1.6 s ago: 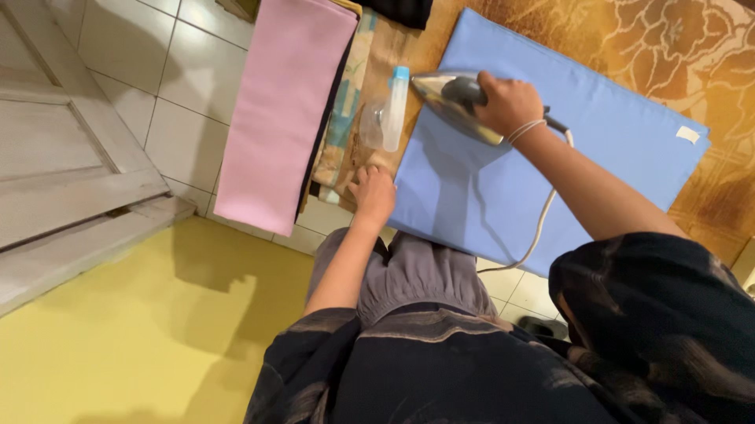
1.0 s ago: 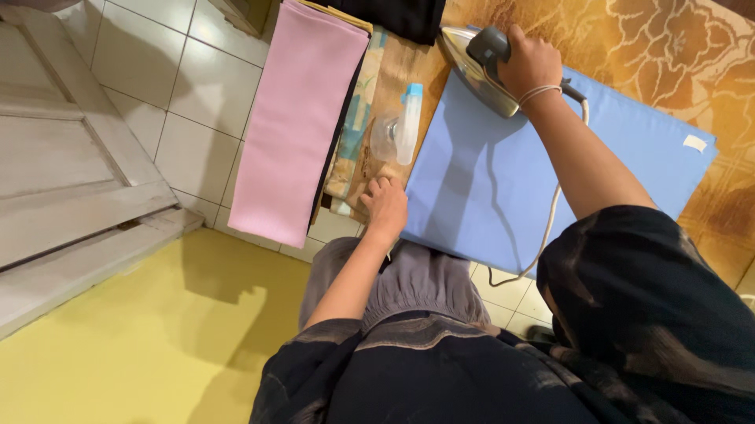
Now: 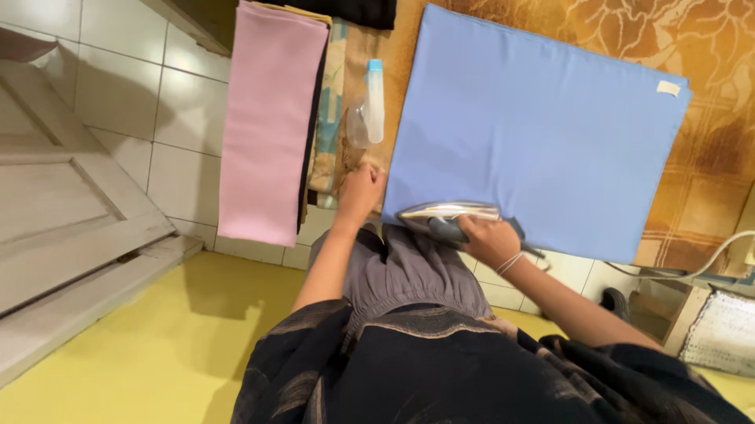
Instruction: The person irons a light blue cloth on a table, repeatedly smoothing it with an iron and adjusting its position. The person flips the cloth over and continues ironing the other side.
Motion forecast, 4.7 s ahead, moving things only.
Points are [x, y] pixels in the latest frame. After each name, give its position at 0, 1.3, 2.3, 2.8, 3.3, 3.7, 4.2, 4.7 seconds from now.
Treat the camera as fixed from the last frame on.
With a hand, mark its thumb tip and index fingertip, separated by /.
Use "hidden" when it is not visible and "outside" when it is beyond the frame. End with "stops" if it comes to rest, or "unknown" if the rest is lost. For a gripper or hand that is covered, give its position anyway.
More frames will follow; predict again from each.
grey electric iron: [454, 223] [502, 58] [607, 100] [684, 157] [623, 154] [546, 121] [484, 74] [436, 43]
left hand: [382, 172]/[372, 177] [396, 188]/[372, 173] [407, 193]/[371, 173] [407, 199]/[369, 177] [406, 195]/[367, 171] [407, 192]/[375, 171] [390, 185]/[386, 181] [388, 188]/[385, 188]
right hand: [460, 235]/[465, 223] [521, 44]/[529, 41] [628, 90]/[639, 85] [708, 149]/[723, 150] [641, 136]/[647, 137] [558, 102]/[566, 105] [491, 49]/[504, 50] [442, 17]/[462, 11]

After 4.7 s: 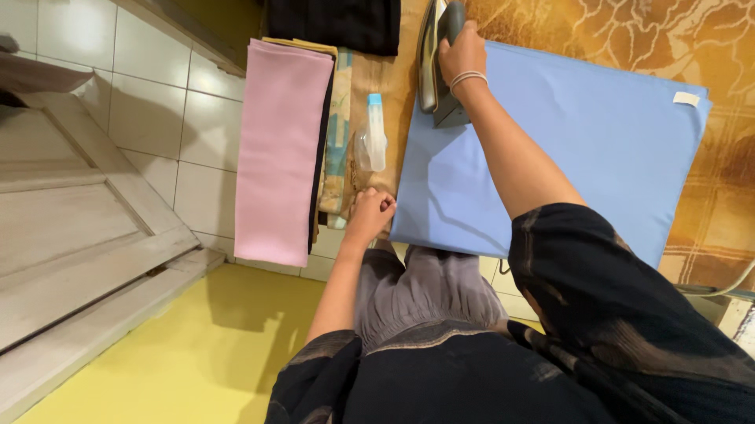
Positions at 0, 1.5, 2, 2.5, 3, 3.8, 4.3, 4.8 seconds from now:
grey electric iron: [440, 64] [475, 62] [484, 261] [570, 97] [554, 215] [666, 131] [612, 266] [680, 195]
left hand: [395, 207]/[392, 206] [389, 230]/[384, 231] [392, 219]/[387, 220] [397, 221]/[392, 220] [390, 223]/[387, 215] [431, 231]/[405, 212] [428, 225]/[398, 209] [427, 225]/[391, 209]
right hand: [445, 38]/[464, 31] [482, 55]/[491, 45] [490, 275]/[481, 263] [593, 88]/[600, 77] [569, 232]/[565, 219] [690, 121]/[700, 115] [615, 280]/[621, 278] [703, 194]/[714, 195]

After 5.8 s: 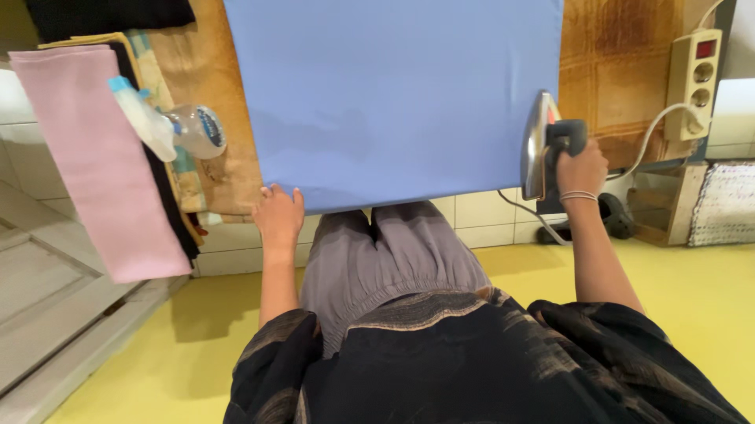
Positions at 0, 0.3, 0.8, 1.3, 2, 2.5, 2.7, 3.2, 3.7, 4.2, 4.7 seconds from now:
grey electric iron: [550, 151] [493, 158] [297, 182] [496, 147] [383, 123] [331, 96] [439, 61] [549, 114] [590, 114] stops
light blue cloth: [399, 92] [399, 92] [399, 92] [399, 92] [399, 92] [399, 92] [399, 92] [399, 92] [384, 101] [381, 105] [381, 107]
left hand: [294, 191]/[272, 189] [271, 203]/[270, 198] [257, 226]/[258, 221] [269, 223]/[263, 218] [271, 222]/[263, 214] [273, 219]/[264, 213] [274, 219]/[262, 212] [265, 218]/[252, 214] [259, 222]/[251, 222] [264, 229]/[264, 228] [269, 228]/[271, 234]
right hand: [564, 147]/[580, 146] [493, 161]/[506, 154] [264, 205]/[281, 188] [491, 144]/[495, 155] [364, 118]/[372, 123] [311, 95]/[323, 83] [434, 47]/[440, 42] [566, 104]/[575, 105] [613, 111]/[632, 111] [553, 171]/[574, 157] [518, 194]/[519, 184]

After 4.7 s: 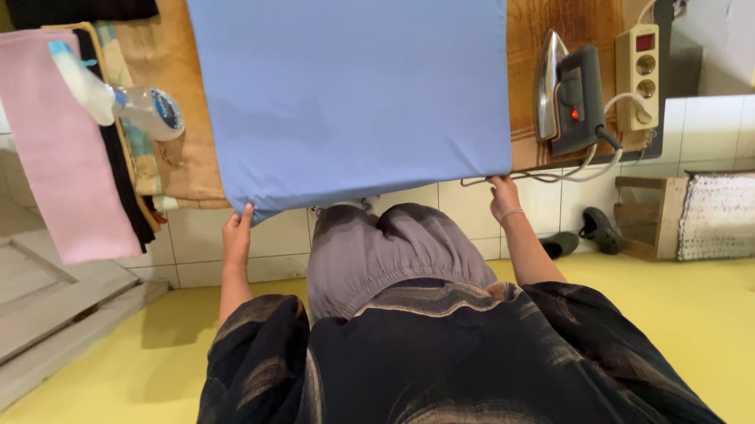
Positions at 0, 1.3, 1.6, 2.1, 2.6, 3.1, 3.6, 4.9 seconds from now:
light blue cloth: [354, 94] [376, 5] [368, 8] [368, 4] outside outside outside outside
left hand: [249, 206]/[252, 214] outside [216, 37]/[221, 50] outside outside outside outside outside
right hand: [489, 174]/[490, 165] outside [528, 4]/[520, 18] outside outside outside outside outside

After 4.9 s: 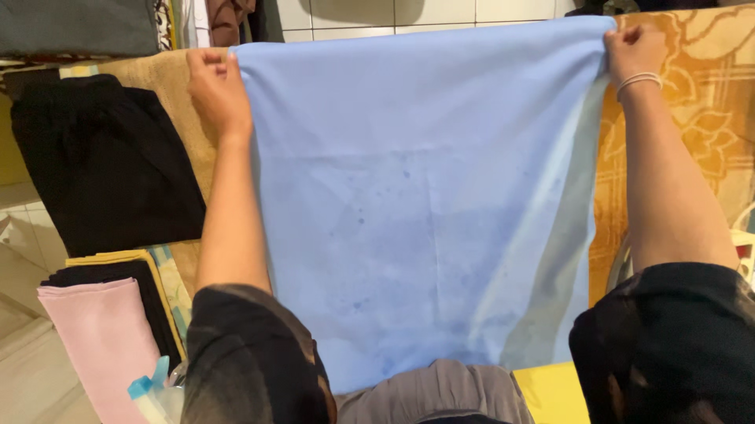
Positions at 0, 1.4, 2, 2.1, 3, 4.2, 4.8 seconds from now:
grey electric iron: [621, 261] [621, 261] [621, 261] [621, 261] [621, 261] [584, 280] [556, 261]
light blue cloth: [422, 198] [442, 264] [430, 290] [434, 298] [427, 315] [423, 356] [416, 355]
left hand: [231, 59]/[222, 63] [298, 376]/[304, 369] [290, 418]/[290, 420] outside [291, 423]/[289, 416] outside outside
right hand: [612, 34]/[621, 41] [582, 343]/[581, 331] [584, 373]/[574, 363] [588, 375]/[579, 367] [581, 391]/[594, 389] [603, 388]/[622, 378] [565, 351]/[597, 354]

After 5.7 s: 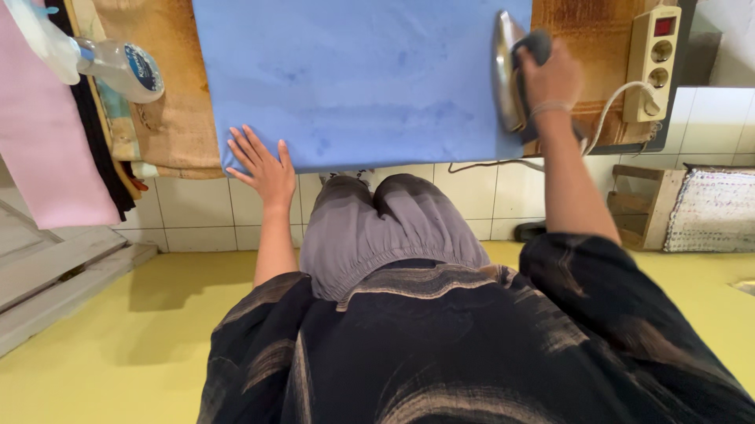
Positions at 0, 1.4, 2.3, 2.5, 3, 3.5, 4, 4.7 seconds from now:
grey electric iron: [519, 78] [516, 89] [499, 105] [495, 107] [486, 110] [477, 117] [400, 146] [447, 124]
left hand: [282, 142]/[242, 128] [290, 145]/[248, 129] [294, 157]/[253, 132] [294, 159]/[254, 133] [296, 163]/[261, 132] [282, 163]/[266, 132] [245, 152]/[231, 141] [249, 168]/[237, 161]
right hand: [520, 52]/[545, 56] [514, 62]/[542, 69] [495, 79]/[522, 85] [490, 81]/[517, 90] [481, 86]/[509, 92] [468, 94]/[497, 102] [383, 148]/[406, 138] [443, 130]/[460, 117]

